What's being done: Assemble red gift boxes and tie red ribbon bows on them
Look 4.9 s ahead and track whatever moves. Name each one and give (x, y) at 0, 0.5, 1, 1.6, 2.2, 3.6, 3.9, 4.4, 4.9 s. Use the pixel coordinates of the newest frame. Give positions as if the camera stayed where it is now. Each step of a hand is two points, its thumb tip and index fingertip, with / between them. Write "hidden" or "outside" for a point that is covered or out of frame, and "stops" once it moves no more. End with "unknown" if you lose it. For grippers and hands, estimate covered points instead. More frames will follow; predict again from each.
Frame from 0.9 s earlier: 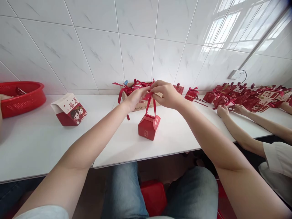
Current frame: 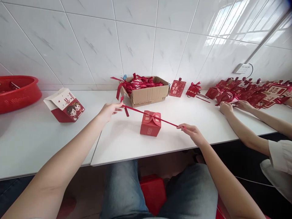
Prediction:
red ribbon of the gift box: (151, 116) (152, 118) (152, 118) (152, 117) (152, 120) (157, 113) (156, 114) (154, 116) (151, 116)
left hand: (126, 103)/(124, 106) (149, 118)/(150, 113) (150, 120)/(151, 116) (149, 117)/(146, 119) (148, 118)/(145, 120) (158, 110)/(155, 108) (161, 108)/(158, 109) (152, 118)/(147, 118) (147, 114)/(149, 112)
right hand: (180, 127)/(176, 131) (162, 124)/(161, 106) (155, 126)/(154, 118) (159, 117)/(161, 119) (161, 121)/(164, 122) (160, 111)/(156, 110) (157, 113)/(154, 112) (156, 116)/(154, 118) (152, 115)/(151, 118)

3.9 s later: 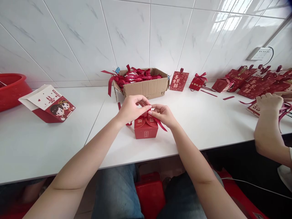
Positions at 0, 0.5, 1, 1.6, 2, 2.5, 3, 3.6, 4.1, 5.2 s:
small red gift box: (146, 125) (146, 126) (144, 127) (141, 127) (140, 127) (139, 127) (137, 129) (135, 130) (135, 132) (136, 134)
red ribbon of the gift box: (149, 113) (146, 116) (142, 115) (139, 112) (140, 114) (137, 115) (136, 115) (136, 116) (137, 117) (139, 122)
left hand: (153, 106)/(150, 107) (144, 118)/(139, 118) (137, 114)/(140, 111) (142, 103)/(141, 102) (141, 116)/(138, 117) (139, 118)/(136, 117) (136, 118)/(136, 111) (136, 117)/(137, 109) (138, 120)/(138, 119) (136, 121)/(137, 122)
right hand: (149, 112)/(147, 110) (147, 116)/(146, 118) (144, 114)/(143, 118) (139, 114)/(142, 120) (140, 114)/(143, 109) (139, 115)/(139, 115) (138, 118)/(137, 115) (136, 118)/(138, 114) (136, 118)/(139, 117) (141, 118)/(136, 115)

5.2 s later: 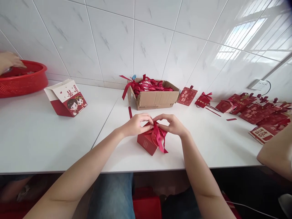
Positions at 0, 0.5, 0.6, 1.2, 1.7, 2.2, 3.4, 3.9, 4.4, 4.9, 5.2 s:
small red gift box: (151, 139) (153, 137) (152, 137) (155, 137) (155, 138) (154, 140) (154, 139) (154, 139) (155, 139) stops
red ribbon of the gift box: (156, 128) (153, 130) (154, 129) (155, 130) (155, 130) (155, 130) (152, 133) (153, 130) (161, 126) (163, 128) (163, 128)
left hand: (153, 127)/(153, 128) (151, 126)/(153, 127) (151, 126)/(153, 127) (152, 125)/(154, 125) (154, 125)/(153, 127) (154, 126)/(151, 128) (151, 123)/(148, 126) (151, 125)/(148, 127) (163, 130)/(159, 128) stops
right hand: (158, 125)/(153, 121) (165, 126)/(155, 129) (165, 127)/(155, 127) (169, 129)/(158, 128) (163, 129)/(156, 127) (167, 134)/(156, 129) (167, 138)/(153, 134) (168, 133)/(158, 128) (163, 120)/(161, 114) (173, 134)/(171, 135) (173, 143)/(169, 143)

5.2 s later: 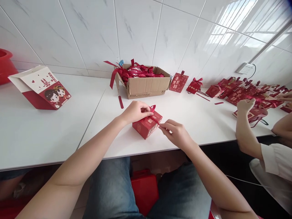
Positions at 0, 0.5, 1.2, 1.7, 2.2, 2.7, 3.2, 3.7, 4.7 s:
red ribbon of the gift box: (152, 114) (153, 113) (153, 115) (152, 114) (152, 115) (152, 116) (150, 115) (150, 114) (145, 116)
left hand: (154, 114)/(150, 115) (154, 113)/(149, 115) (154, 114)/(150, 115) (152, 115)/(148, 115) (151, 115)/(148, 116) (151, 115)/(148, 116) (142, 112)/(143, 113) (143, 109)/(144, 110) (145, 108)/(145, 108)
right hand: (162, 127)/(159, 127) (137, 125)/(133, 125) (157, 131)/(154, 133) (155, 132)/(152, 133) (157, 134)/(153, 136) (158, 134)/(153, 136) (163, 122)/(163, 113) (165, 118)/(162, 111) (155, 119)/(144, 118)

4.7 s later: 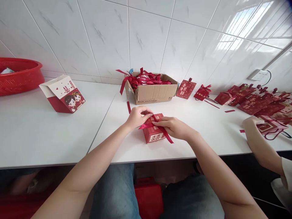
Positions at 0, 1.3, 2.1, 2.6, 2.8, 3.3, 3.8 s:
small red gift box: (154, 129) (158, 127) (200, 95) stops
red ribbon of the gift box: (152, 122) (161, 121) (203, 89) stops
cardboard box of red ribbons: (153, 88) (153, 88) (153, 88) (152, 88) (150, 88) (160, 95) (160, 94)
left hand: (153, 114)/(153, 114) (154, 111)/(150, 108) (138, 90)/(137, 81) (145, 95)/(146, 91) (142, 103)/(143, 101) (138, 111)/(141, 112) (139, 111)/(141, 113)
right hand: (163, 125)/(152, 125) (166, 137)/(165, 111) (183, 119)/(193, 112) (184, 119)/(192, 113) (186, 118)/(192, 113) (149, 109)/(142, 110) (153, 106)/(151, 107)

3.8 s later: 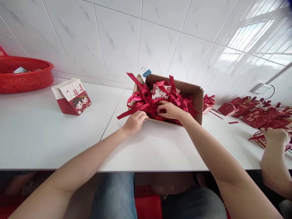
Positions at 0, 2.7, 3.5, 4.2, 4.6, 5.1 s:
red satin ribbon strip: hidden (161, 90) (161, 89) (163, 89) (158, 116) (158, 117)
left hand: (146, 118)/(147, 120) (155, 99)/(154, 97) (152, 87)/(152, 88) (155, 88)/(154, 89) (153, 116)/(157, 115) (152, 124)/(157, 119)
right hand: (159, 114)/(157, 114) (169, 90)/(165, 91) (174, 84)/(173, 86) (174, 86)/(172, 87) (161, 112)/(157, 117) (158, 121)/(156, 120)

